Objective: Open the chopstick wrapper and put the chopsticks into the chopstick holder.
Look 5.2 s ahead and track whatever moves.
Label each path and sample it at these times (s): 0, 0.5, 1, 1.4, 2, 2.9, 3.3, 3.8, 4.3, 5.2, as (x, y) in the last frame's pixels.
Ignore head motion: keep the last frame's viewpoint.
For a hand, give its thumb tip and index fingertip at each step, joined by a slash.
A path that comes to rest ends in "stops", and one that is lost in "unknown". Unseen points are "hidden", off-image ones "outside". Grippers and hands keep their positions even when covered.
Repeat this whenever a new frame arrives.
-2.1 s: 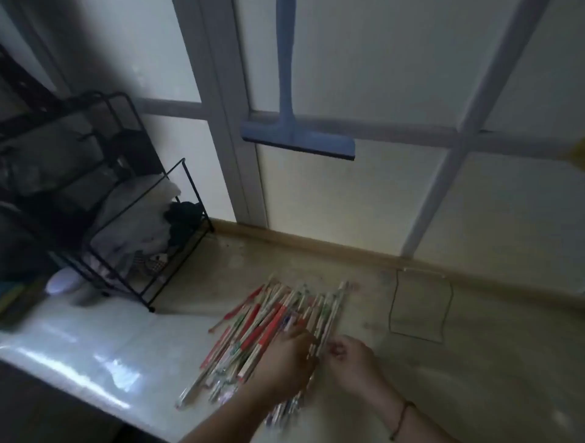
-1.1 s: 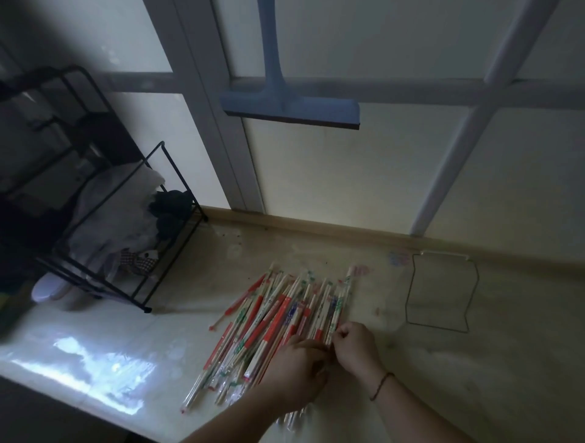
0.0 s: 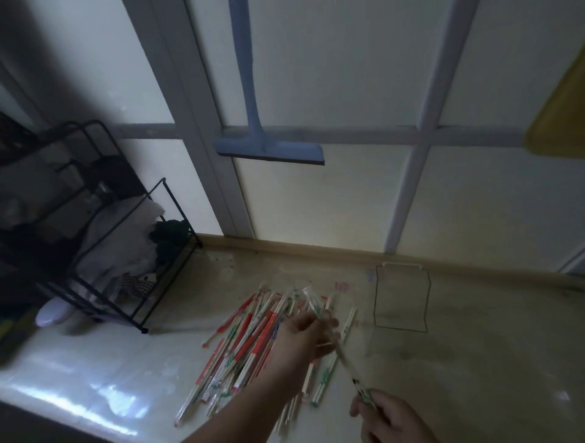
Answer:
thin wooden chopstick pair: (341, 353) (373, 344) (380, 328) (414, 339) (397, 335) (385, 341) (350, 315) (352, 326) (349, 321) (433, 341)
clear green-printed wrapper: (344, 358) (380, 357) (383, 330) (416, 336) (402, 337) (393, 351) (370, 334) (375, 357) (394, 375) (470, 390)
left hand: (327, 319)/(335, 325) (362, 308)/(371, 311) (320, 280)/(330, 283) (343, 350)/(348, 351) (344, 311)/(341, 304) (348, 292)/(357, 303) (296, 261)/(305, 264) (301, 263)/(308, 265) (325, 291)/(335, 294) (431, 310)/(441, 309)
right hand: (357, 402)/(354, 419) (405, 402)/(401, 421) (438, 361)/(424, 354) (478, 325)/(468, 342) (463, 370)/(457, 374) (448, 431)/(422, 410) (459, 438)/(427, 410) (417, 367)/(400, 372) (430, 419)/(428, 426) (489, 333)/(488, 312)

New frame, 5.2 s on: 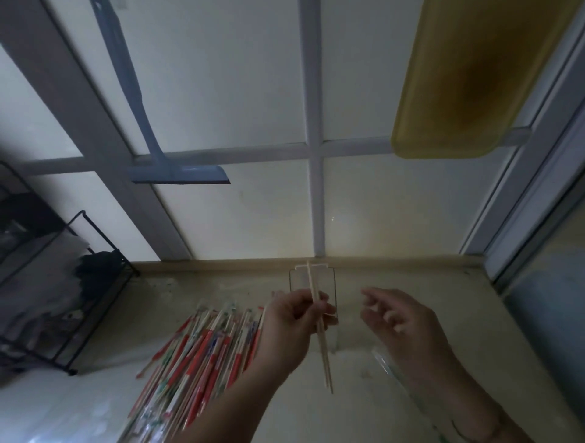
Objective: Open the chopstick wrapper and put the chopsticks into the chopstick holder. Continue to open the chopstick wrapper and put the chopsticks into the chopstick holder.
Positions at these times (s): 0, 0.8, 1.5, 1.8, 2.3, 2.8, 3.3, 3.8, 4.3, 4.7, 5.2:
thin wooden chopstick pair: (320, 329) (279, 291) (302, 287) (300, 300) (296, 312) (298, 319) (292, 325) stops
thin wooden chopstick pair: (261, 368) (261, 368) (261, 368) (261, 368) (261, 368) (261, 368) (267, 362) (251, 390) (277, 334) (280, 317) (284, 312)
clear green-printed wrapper: (261, 368) (261, 368) (261, 368) (261, 368) (261, 368) (261, 368) (267, 362) (251, 390) (273, 337) (284, 316) (284, 312)
left hand: (320, 302)/(326, 300) (261, 273)/(270, 270) (311, 275)/(314, 262) (301, 307)/(304, 309) (292, 321)/(294, 323) (278, 344)/(275, 331) (270, 371)/(263, 375) (243, 434)/(243, 433) (245, 366)/(238, 375) (239, 324)/(240, 325) (248, 290)/(255, 300)
right hand: (360, 314)/(360, 296) (299, 277)/(300, 274) (312, 284)/(312, 281) (298, 302)/(298, 299) (295, 321)/(293, 317) (300, 335)/(304, 317) (351, 368)/(341, 368) (284, 340)/(282, 344) (321, 314)/(325, 312) (359, 308)/(358, 322) (364, 314)/(362, 338)

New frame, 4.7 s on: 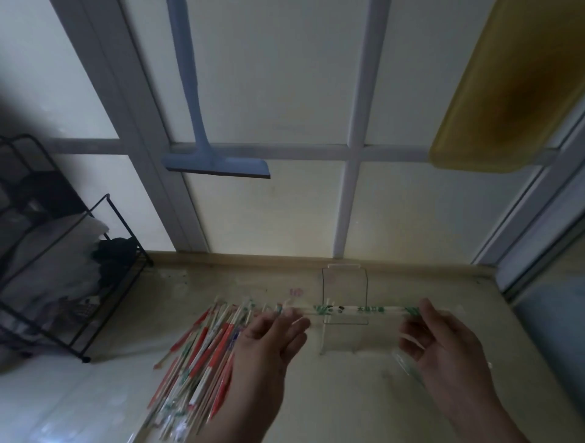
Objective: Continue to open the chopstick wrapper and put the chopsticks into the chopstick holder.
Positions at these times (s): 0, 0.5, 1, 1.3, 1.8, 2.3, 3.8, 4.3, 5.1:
thin wooden chopstick pair: (324, 329) (324, 329) (324, 329) (324, 329) (324, 329) (324, 329) hidden (334, 306) (344, 317)
thin wooden chopstick pair: (352, 311) (357, 302) (360, 302) (373, 303) (345, 299) (360, 313) (407, 286) (344, 303) (357, 313)
clear green-printed wrapper: (356, 310) (358, 304) (371, 309) (378, 308) (375, 309) (395, 324) hidden hidden hidden
left hand: (294, 316)/(295, 317) (308, 283)/(319, 293) (338, 298)/(341, 311) (310, 285)/(322, 287) (258, 279)/(272, 282) (279, 288)/(292, 290) (325, 320)/(322, 304) (326, 319)/(336, 312) (273, 370)/(260, 364)
right hand: (418, 307)/(417, 320) (418, 313)/(419, 336) (407, 320)/(405, 337) (416, 323)/(417, 340) (456, 321)/(422, 325) (434, 332)/(424, 329) (388, 282)/(392, 294) (326, 312)/(327, 312) (376, 329)/(373, 328)

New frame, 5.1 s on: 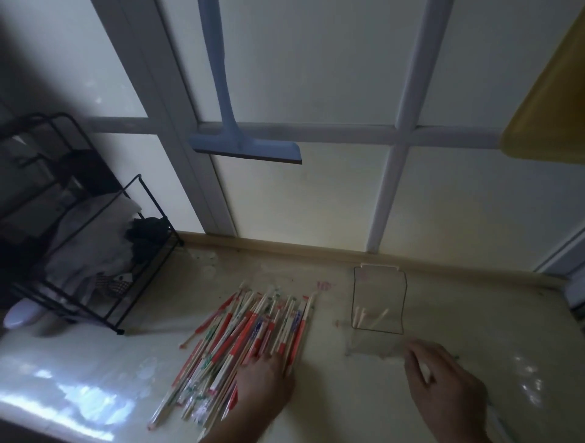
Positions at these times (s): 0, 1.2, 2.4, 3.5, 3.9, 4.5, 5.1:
thick wooden chopstick pair: (298, 338) (289, 352) (372, 375) hidden hidden hidden (339, 349)
clear red-banded wrapper: (298, 338) (288, 352) (371, 378) hidden hidden hidden (348, 363)
left hand: (294, 367)/(281, 359) (278, 367)/(275, 375) (348, 379)/(353, 383) unknown
right hand: (413, 346)/(409, 342) (340, 366)/(336, 357) (404, 353)/(406, 367) unknown

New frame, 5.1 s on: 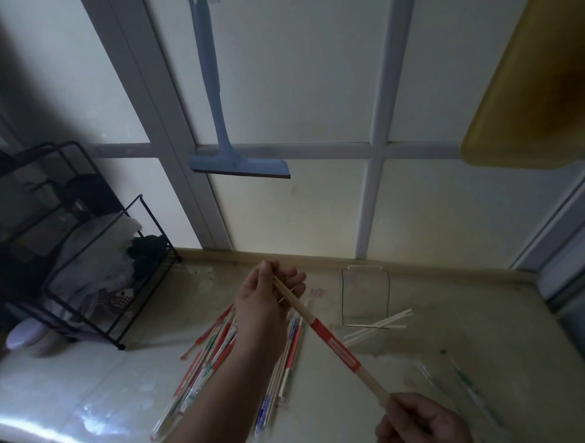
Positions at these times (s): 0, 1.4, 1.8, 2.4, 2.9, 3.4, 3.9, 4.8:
thin wooden chopstick pair: (377, 328) (377, 328) (377, 328) (372, 311) (368, 296) (351, 306) (346, 320) (348, 308)
thin wooden chopstick pair: (380, 324) (380, 324) (380, 324) (373, 309) (367, 297) (352, 305) (346, 319) (350, 306)
thick wooden chopstick pair: (329, 337) (318, 321) (393, 342) (527, 343) (421, 292) (365, 307) (357, 313) (394, 275)
clear red-banded wrapper: (335, 345) hidden hidden (495, 416) (495, 416) (495, 416) (495, 416) hidden
left hand: (262, 261)/(281, 262) (271, 277)/(286, 279) (330, 295)/(345, 298) (425, 342)/(408, 295) (376, 296)/(369, 294) (358, 308)/(352, 316) (353, 322)/(353, 316) (345, 314)/(346, 317)

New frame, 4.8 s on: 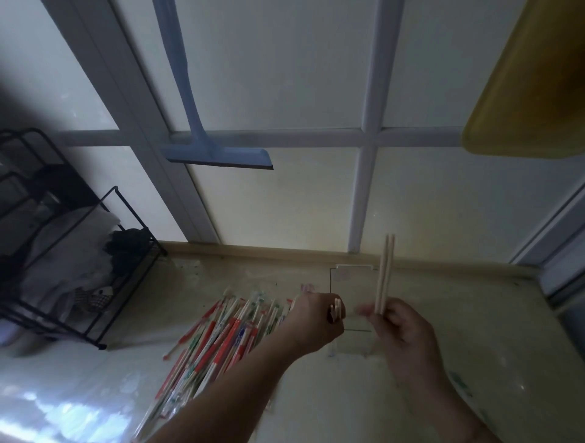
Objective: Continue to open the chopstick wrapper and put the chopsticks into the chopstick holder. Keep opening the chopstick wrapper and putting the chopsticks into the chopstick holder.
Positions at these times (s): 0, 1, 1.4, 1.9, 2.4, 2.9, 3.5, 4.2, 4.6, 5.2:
thin wooden chopstick pair: (335, 311) (333, 313) (330, 295) (338, 312) (299, 269) (375, 285) (341, 285) (331, 318) stops
thin wooden chopstick pair: (337, 309) (335, 312) (333, 295) (340, 311) (302, 270) (377, 283) (343, 285) (335, 316) stops
thick wooden chopstick pair: (384, 279) (339, 308) (336, 294) (344, 307) (310, 268) (393, 294) (346, 284) (342, 316) stops
left hand: (332, 317)/(333, 321) (342, 320)/(342, 316) (342, 302)/(344, 301) (340, 315)/(336, 320) (292, 259)/(296, 263) (359, 287)/(359, 283) (343, 288)/(338, 276) (342, 321)/(340, 315) (346, 321)/(341, 313) (271, 372)/(263, 372)
right hand: (369, 317)/(363, 308) (344, 323)/(341, 331) (336, 321)/(334, 300) (338, 327)/(350, 275) (428, 330)/(430, 303) (386, 271)/(381, 286) (325, 295)/(322, 302) (328, 327)/(327, 315) (328, 329)/(329, 315) (379, 377)/(377, 369)

